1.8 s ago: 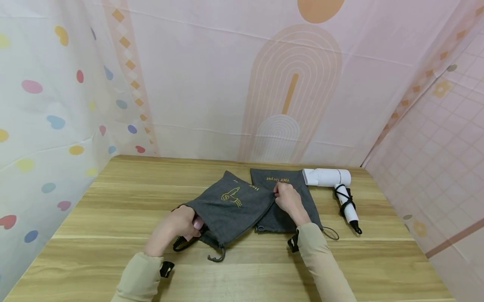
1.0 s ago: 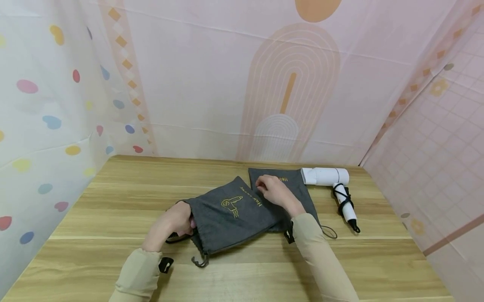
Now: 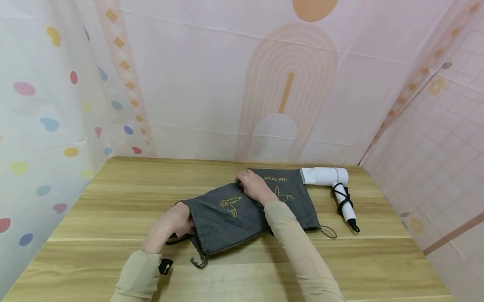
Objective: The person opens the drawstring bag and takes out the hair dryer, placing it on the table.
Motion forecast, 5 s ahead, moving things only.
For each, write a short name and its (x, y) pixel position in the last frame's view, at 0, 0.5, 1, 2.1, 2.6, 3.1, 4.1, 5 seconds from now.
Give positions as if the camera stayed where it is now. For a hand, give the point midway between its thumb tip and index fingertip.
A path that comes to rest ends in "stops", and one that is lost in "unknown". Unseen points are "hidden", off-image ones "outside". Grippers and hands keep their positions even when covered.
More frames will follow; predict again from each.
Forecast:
gray drawstring bag: (230, 216) (230, 215) (230, 213) (232, 208) (230, 209) (229, 210) (224, 205) hidden
pink hair dryer: (191, 224) (191, 223) (190, 221) (189, 218) (188, 217) (188, 217) (188, 215) (188, 213)
left hand: (185, 226) (182, 227) (182, 225) (175, 223) stops
right hand: (227, 182) (231, 179) (236, 177) (244, 175) (242, 178) (239, 195) (240, 208) unknown

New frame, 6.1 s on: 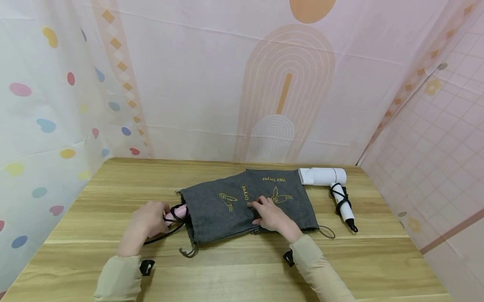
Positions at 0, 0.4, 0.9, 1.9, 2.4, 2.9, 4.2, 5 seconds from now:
left hand: (159, 222) (166, 213) (165, 215) (151, 223) (150, 227) (148, 230) stops
right hand: (239, 213) (238, 213) (238, 213) (238, 214) (238, 214) (238, 214) (233, 209) (229, 202)

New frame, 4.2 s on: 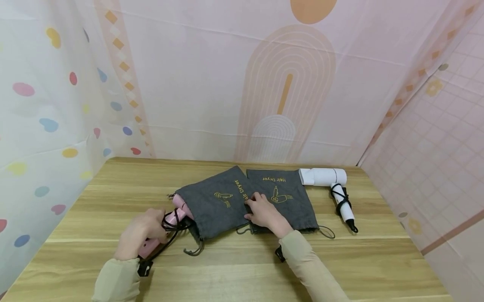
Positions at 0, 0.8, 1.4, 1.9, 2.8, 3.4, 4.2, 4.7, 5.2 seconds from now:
pink hair dryer: (181, 211) (181, 212) (182, 210) (179, 211) (176, 212) (169, 212) (165, 209) (160, 208) (148, 204)
left hand: (155, 232) (152, 230) (152, 227) (149, 229) (147, 232) (141, 233) (141, 229) (134, 228) (123, 224)
right hand: (233, 209) (230, 201) (220, 200) (219, 199) (220, 199) (219, 199) (213, 210) stops

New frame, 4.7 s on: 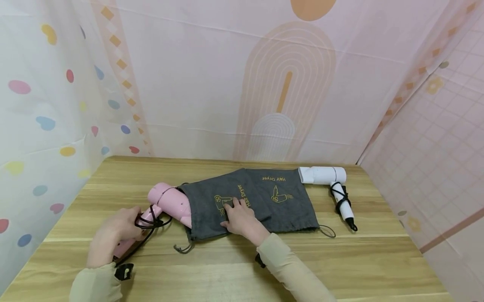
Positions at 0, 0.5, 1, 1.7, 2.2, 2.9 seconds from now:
gray drawstring bag: (223, 203) (223, 202) (221, 202) (217, 202) (208, 204) (206, 204)
pink hair dryer: (159, 207) (147, 203) (140, 194) (139, 192) stops
left hand: (133, 228) (122, 223) (116, 214) (119, 214) stops

